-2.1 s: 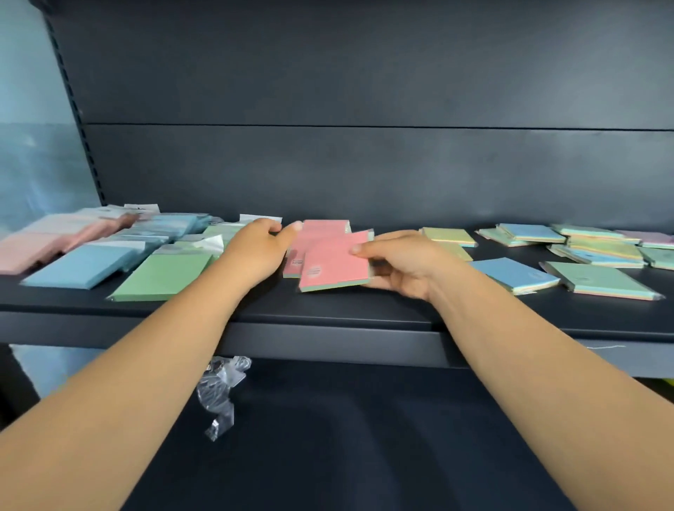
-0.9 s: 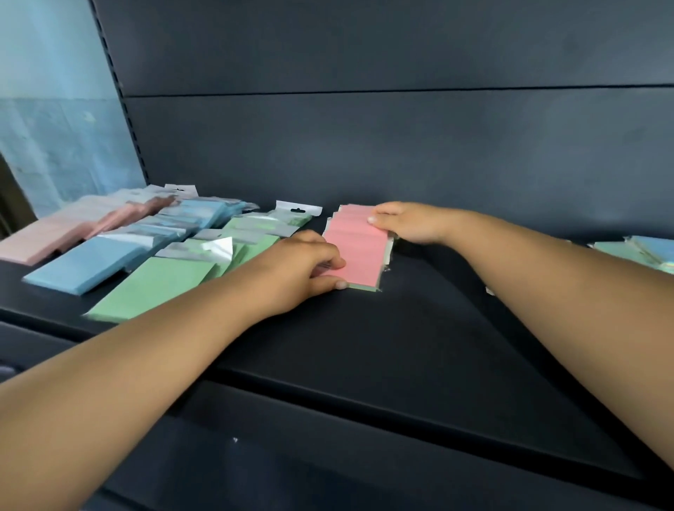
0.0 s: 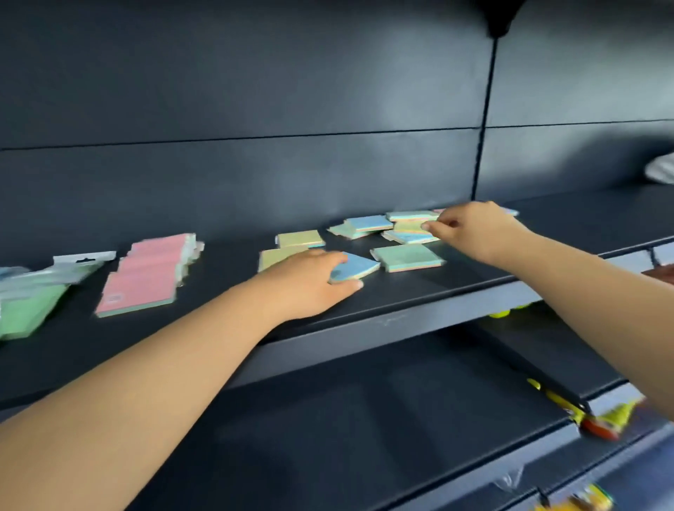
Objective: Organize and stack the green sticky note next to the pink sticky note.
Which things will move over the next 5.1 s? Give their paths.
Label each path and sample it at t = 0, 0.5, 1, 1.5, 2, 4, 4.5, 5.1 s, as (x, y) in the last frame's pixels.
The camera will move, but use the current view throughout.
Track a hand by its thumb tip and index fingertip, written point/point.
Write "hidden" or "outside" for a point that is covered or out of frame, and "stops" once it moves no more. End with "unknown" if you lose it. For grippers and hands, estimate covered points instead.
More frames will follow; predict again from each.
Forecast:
pink sticky note pack: (454, 214) (454, 214) (454, 214) (454, 214) (454, 214) (449, 205) (449, 210) (502, 187)
green sticky note pack: (411, 216) (411, 216) (411, 216) (411, 216) (405, 203) (422, 216) stops
yellow sticky note pack: (412, 227) (412, 227) (424, 225) (391, 214) (355, 235) (372, 239) stops
blue sticky note pack: (352, 267) (371, 251) (369, 255) stops
left hand: (360, 275)/(349, 256) (406, 250)/(377, 244) (432, 210)/(418, 215) (407, 216)/(394, 210) (377, 219)/(360, 215) (344, 221)/(323, 228) (349, 219)/(336, 223) (501, 236)/(483, 236)
right hand: (422, 221)/(445, 243) (464, 248)/(441, 251) (502, 234)/(496, 247) (461, 196)/(462, 214) (410, 207)/(405, 192) (455, 219)/(452, 181) (439, 211)/(446, 210) (502, 182)/(501, 172)

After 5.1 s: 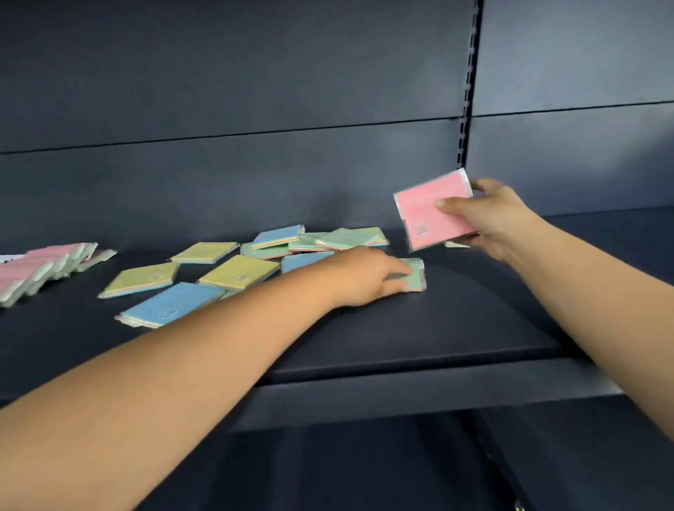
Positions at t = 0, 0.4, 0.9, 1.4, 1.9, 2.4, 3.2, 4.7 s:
pink sticky note pack: (434, 209) (492, 228) (402, 223) (288, 216) (134, 266) outside outside outside
green sticky note pack: (410, 274) (377, 261) (378, 284) stops
blue sticky note pack: (172, 303) (172, 303) (172, 303) (223, 307) (205, 303) stops
left hand: (411, 284)/(404, 277) (390, 243)/(380, 270) (201, 277)/(198, 277) (226, 287)/(230, 279) outside/(23, 300) outside outside (0, 359)/(49, 360)
right hand: (434, 202)/(447, 184) (492, 220)/(501, 211) (412, 220)/(418, 213) (310, 212)/(313, 206) (186, 261)/(175, 255) outside outside (153, 321)/(199, 322)

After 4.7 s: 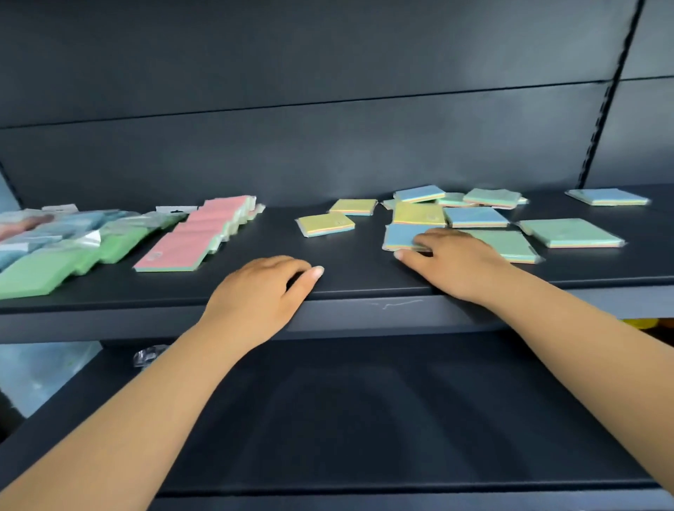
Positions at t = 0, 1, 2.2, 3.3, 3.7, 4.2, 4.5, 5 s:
green sticky note pack: (505, 245) (493, 234) (268, 175) (277, 196) (308, 209) (308, 215) (300, 212) (300, 212)
green sticky note pack: (571, 233) (571, 233) (460, 172) (345, 193) (377, 191) (358, 189) (319, 205) (299, 216)
left hand: (320, 262)/(316, 273) (491, 203)/(485, 220) (265, 168)/(266, 165) (269, 188)/(264, 181) (301, 196)/(294, 196) (284, 200)/(276, 206) (287, 183)/(268, 208) (276, 245)/(273, 257)
right hand: (396, 246)/(412, 254) (517, 214)/(535, 184) (460, 166)/(465, 159) (362, 178)/(363, 183) (397, 185)/(391, 182) (375, 184)/(370, 180) (328, 189)/(332, 195) (310, 201)/(333, 208)

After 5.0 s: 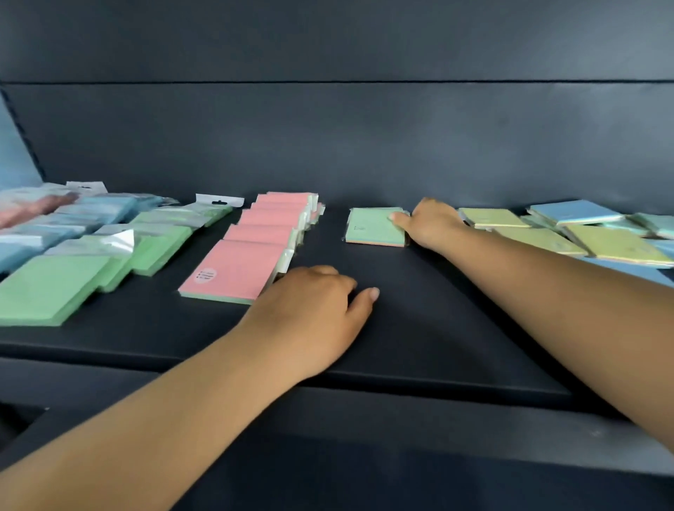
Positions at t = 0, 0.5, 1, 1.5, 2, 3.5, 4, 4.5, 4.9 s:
green sticky note pack: (657, 223) (657, 223) (657, 223) outside outside outside outside outside outside
green sticky note pack: (617, 223) (617, 223) (617, 223) (617, 223) (617, 223) (607, 211) (657, 165) (525, 212) (401, 288)
left hand: (378, 281)/(358, 289) (485, 263)/(454, 283) outside outside/(660, 267) outside/(650, 272) (650, 202)/(619, 203) (657, 148)/(669, 138) (521, 208)/(522, 200) (382, 281)/(385, 269)
right hand: (393, 209)/(416, 219) (540, 235)/(552, 248) outside outside outside outside outside outside outside

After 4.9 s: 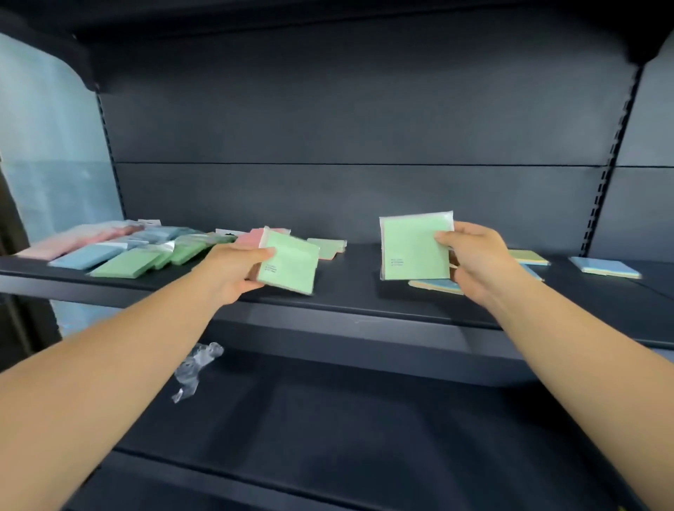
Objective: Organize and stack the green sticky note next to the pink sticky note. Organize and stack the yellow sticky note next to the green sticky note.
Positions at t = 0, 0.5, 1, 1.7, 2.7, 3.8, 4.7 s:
green sticky note pack: (416, 247) (372, 238) (339, 254) (309, 266) (305, 260) stops
green sticky note pack: (288, 261) (318, 255) stops
green sticky note pack: (449, 254) (449, 254) (449, 254) (449, 254) (449, 254) (452, 250) (453, 218)
blue sticky note pack: (437, 286) (437, 286) (437, 286) (437, 286) (493, 282) (520, 283) (520, 283)
left hand: (274, 254)/(275, 249) (306, 248)/(298, 243) (305, 247)/(295, 245) (304, 265)/(303, 268) (423, 257)/(411, 253) (455, 236)/(444, 254) (414, 264)/(398, 264)
right hand: (436, 237)/(427, 226) (389, 234)/(382, 227) (353, 249)/(349, 241) (321, 258)/(332, 260) (483, 271)/(491, 264) (459, 239)/(461, 241) (470, 237)/(474, 231)

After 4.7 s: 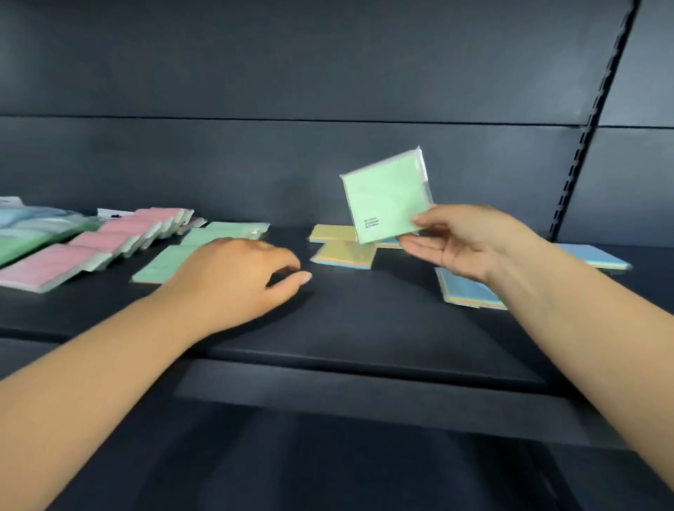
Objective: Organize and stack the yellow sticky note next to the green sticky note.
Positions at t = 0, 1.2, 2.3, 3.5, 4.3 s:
green sticky note pack: (388, 196) (155, 276) stops
yellow sticky note pack: (443, 259) (443, 259) hidden (454, 239) (406, 204)
yellow sticky note pack: (344, 254) (344, 254) (346, 253) (339, 235) hidden
left hand: (312, 274)/(306, 266) (61, 359)/(92, 329) (340, 234)/(315, 248) (344, 226)/(314, 219) (394, 198)/(391, 203)
right hand: (408, 225)/(412, 216) (155, 285)/(156, 296) (409, 238)/(420, 251) (440, 230)/(470, 208) (414, 207)/(419, 199)

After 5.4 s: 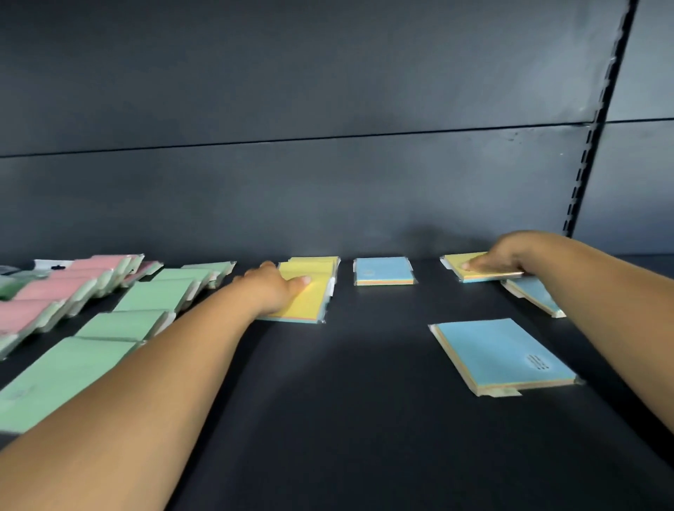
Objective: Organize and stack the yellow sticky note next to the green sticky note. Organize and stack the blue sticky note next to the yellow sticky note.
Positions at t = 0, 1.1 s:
yellow sticky note pack: (479, 267) (276, 316)
left hand: (306, 274)/(270, 265) (244, 294)/(235, 313)
right hand: (462, 260)/(496, 260) (464, 297)/(469, 305)

